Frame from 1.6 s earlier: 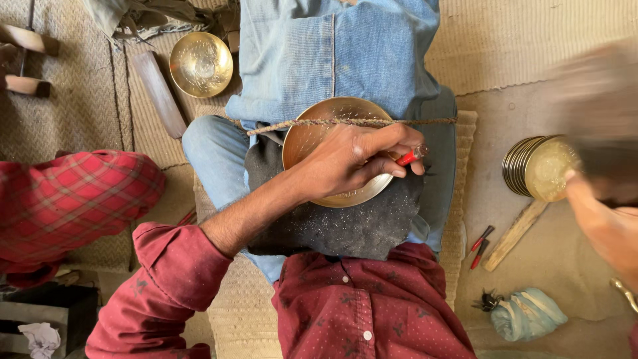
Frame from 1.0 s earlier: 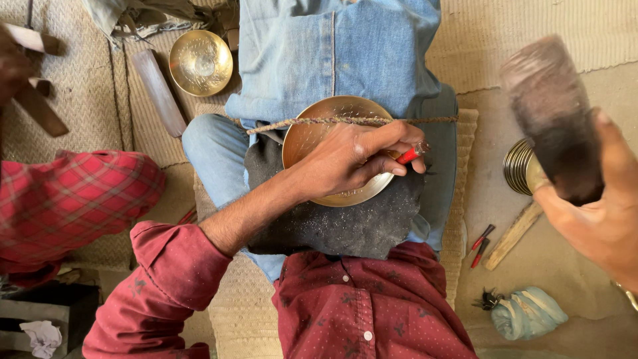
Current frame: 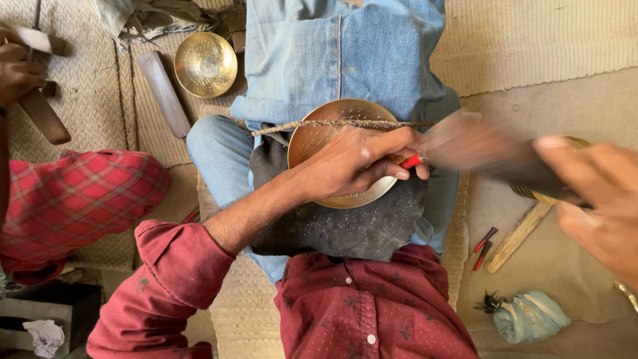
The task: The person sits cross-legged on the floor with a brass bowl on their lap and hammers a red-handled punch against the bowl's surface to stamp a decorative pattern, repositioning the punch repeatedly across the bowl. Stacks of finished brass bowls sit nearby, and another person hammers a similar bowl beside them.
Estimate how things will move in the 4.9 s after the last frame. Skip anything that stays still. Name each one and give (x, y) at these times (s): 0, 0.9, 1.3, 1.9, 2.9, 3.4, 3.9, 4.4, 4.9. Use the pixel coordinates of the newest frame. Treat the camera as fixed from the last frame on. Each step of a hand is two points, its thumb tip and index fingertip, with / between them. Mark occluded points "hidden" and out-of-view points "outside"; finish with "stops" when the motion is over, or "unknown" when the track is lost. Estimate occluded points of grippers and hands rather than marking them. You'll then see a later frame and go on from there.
dark wooden mallet bar: (518, 162) (546, 177) (538, 171) (474, 98) (409, 113) (422, 110) (433, 118) (467, 141) (446, 132)
red-handled metal punch: (411, 162) hidden hidden hidden (296, 128) (308, 120) (298, 127) (315, 169) (326, 173)
left hand: (400, 169)/(423, 146) (301, 284)/(297, 271) (279, 305)/(277, 298) (261, 283)/(259, 279) (290, 139)/(298, 112) (301, 133)/(308, 106) (291, 134)/(295, 111) (324, 177)/(310, 148) (325, 182)/(325, 158)
right hand: (549, 193)/(572, 138) (483, 188)/(514, 173) (458, 180)/(514, 149) (423, 153)/(455, 128) (400, 165)/(425, 121) (400, 168)/(428, 126) (406, 172)/(437, 138) (436, 203)/(453, 186) (444, 200)/(476, 141)

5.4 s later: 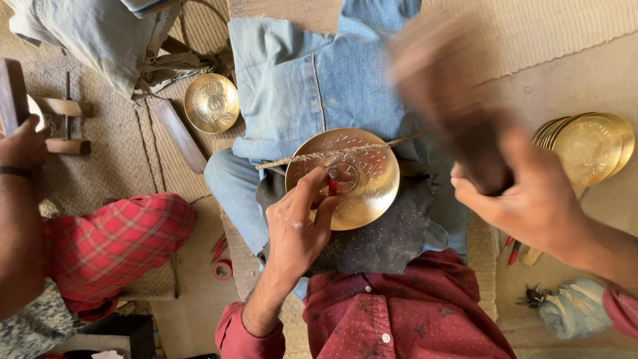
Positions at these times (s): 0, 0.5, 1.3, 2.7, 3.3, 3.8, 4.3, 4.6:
dark wooden mallet bar: (454, 108) (437, 164) (420, 140) (438, 156) (442, 152) (426, 146) (433, 153) (447, 152)
right hand: (454, 180)/(467, 145) (460, 178)/(421, 140) (460, 183)/(436, 111) (467, 169)/(415, 134) (476, 166)/(412, 122) (469, 168)/(415, 114) (478, 151)/(416, 124) (459, 155)/(433, 125)

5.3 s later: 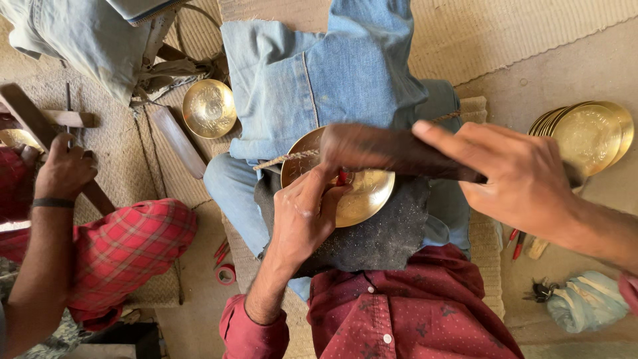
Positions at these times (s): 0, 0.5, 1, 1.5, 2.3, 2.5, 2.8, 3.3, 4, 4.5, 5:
dark wooden mallet bar: (439, 158) (426, 137) (432, 133) (488, 157) (459, 161) (458, 159) (449, 119) (465, 148) (559, 77) (452, 117) (442, 148)
red-handled metal punch: (343, 177) (345, 176) (342, 175) (349, 173) (363, 175) (364, 174) (367, 171) stops
left hand: (342, 187)/(336, 163) (341, 188)/(339, 166) (340, 186)/(338, 163) (359, 183)/(342, 157) (367, 186)/(360, 155) (369, 184)/(358, 162) (369, 186)/(360, 161) (370, 186)/(364, 155) (368, 188)/(363, 160) stops
right hand: (453, 165)/(425, 126) (463, 167)/(438, 118) (469, 166)/(452, 104) (441, 180)/(452, 146) (478, 177)/(452, 135) (475, 165)/(442, 132) (479, 172)/(472, 90) (492, 159)/(454, 122) (477, 158)/(528, 86) (468, 174)/(476, 100) (481, 179)/(463, 124)

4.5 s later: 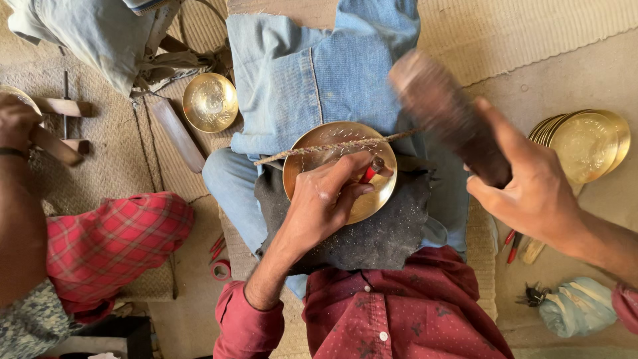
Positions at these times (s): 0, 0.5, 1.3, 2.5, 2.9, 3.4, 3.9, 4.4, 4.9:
dark wooden mallet bar: (454, 120) (443, 150) (459, 161) (457, 123) (474, 116) (551, 102) (445, 139) (447, 153) (492, 118)
left hand: (370, 189)/(366, 158) (369, 188)/(365, 162) (365, 185)/(360, 155) (364, 189)/(361, 162) (363, 186)/(358, 160) (360, 192)/(360, 164) (360, 191)/(350, 175) (361, 189)/(358, 169) (360, 185)/(363, 161)
right hand: (467, 177)/(479, 103) (480, 182)/(464, 127) (482, 179)/(448, 137) (475, 181)/(482, 104) (475, 183)/(491, 103) (484, 175)/(527, 121) (465, 187)/(474, 117) (474, 193)/(470, 127) (475, 178)/(505, 104)

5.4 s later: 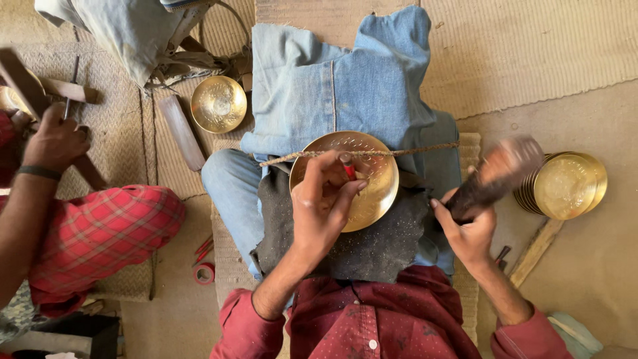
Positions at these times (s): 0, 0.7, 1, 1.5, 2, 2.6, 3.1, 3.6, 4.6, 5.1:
dark wooden mallet bar: (491, 182) (468, 116) (443, 163) (440, 127) (431, 159) (494, 133) (461, 146) (442, 171) (478, 186) (521, 248)
red-handled metal punch: (349, 170) (359, 175) (359, 175) (362, 174) (361, 175) (372, 178) (373, 178) (374, 179) (365, 192) (399, 220)
left hand: (360, 181)/(344, 154) (360, 185)/(354, 160) (360, 185)/(356, 161) (359, 186)/(359, 161) (361, 186)/(355, 164) (369, 188)/(372, 162) (368, 192)/(376, 161) (366, 191)/(377, 162) (367, 206)/(371, 174) (386, 229)/(421, 217)
right hand: (432, 200)/(443, 199) (463, 177)/(473, 144) (454, 183)/(426, 139) (461, 183)/(469, 105) (469, 183)/(442, 137) (494, 180)/(535, 121) (465, 193)/(490, 131) (483, 200)/(468, 151) (436, 220)/(457, 209) (465, 264)/(487, 258)

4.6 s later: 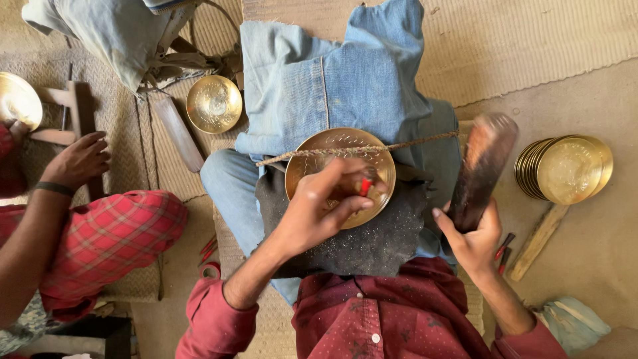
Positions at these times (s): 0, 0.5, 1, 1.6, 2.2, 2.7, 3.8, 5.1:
dark wooden mallet bar: (480, 175) (526, 235) (544, 256) (496, 230) (471, 230) (498, 228) (478, 217) (573, 227)
red-handled metal punch: (365, 186) (400, 213) (400, 214) (401, 214) (399, 215) (399, 214) (400, 209) (401, 207)
left hand: (367, 201)/(369, 168) (388, 223)/(422, 209) (382, 220)/(420, 212) (385, 226)/(422, 214) (386, 225)/(423, 215) (383, 224)/(419, 215) (378, 215)/(416, 209) (380, 214)/(414, 208)
right hand: (439, 210)/(459, 199) (469, 253)/(491, 247) (492, 265)/(559, 258) (486, 252)/(528, 228) (497, 249)/(501, 228) (493, 249)/(526, 217) (486, 247)/(514, 213) (501, 243)/(544, 218)

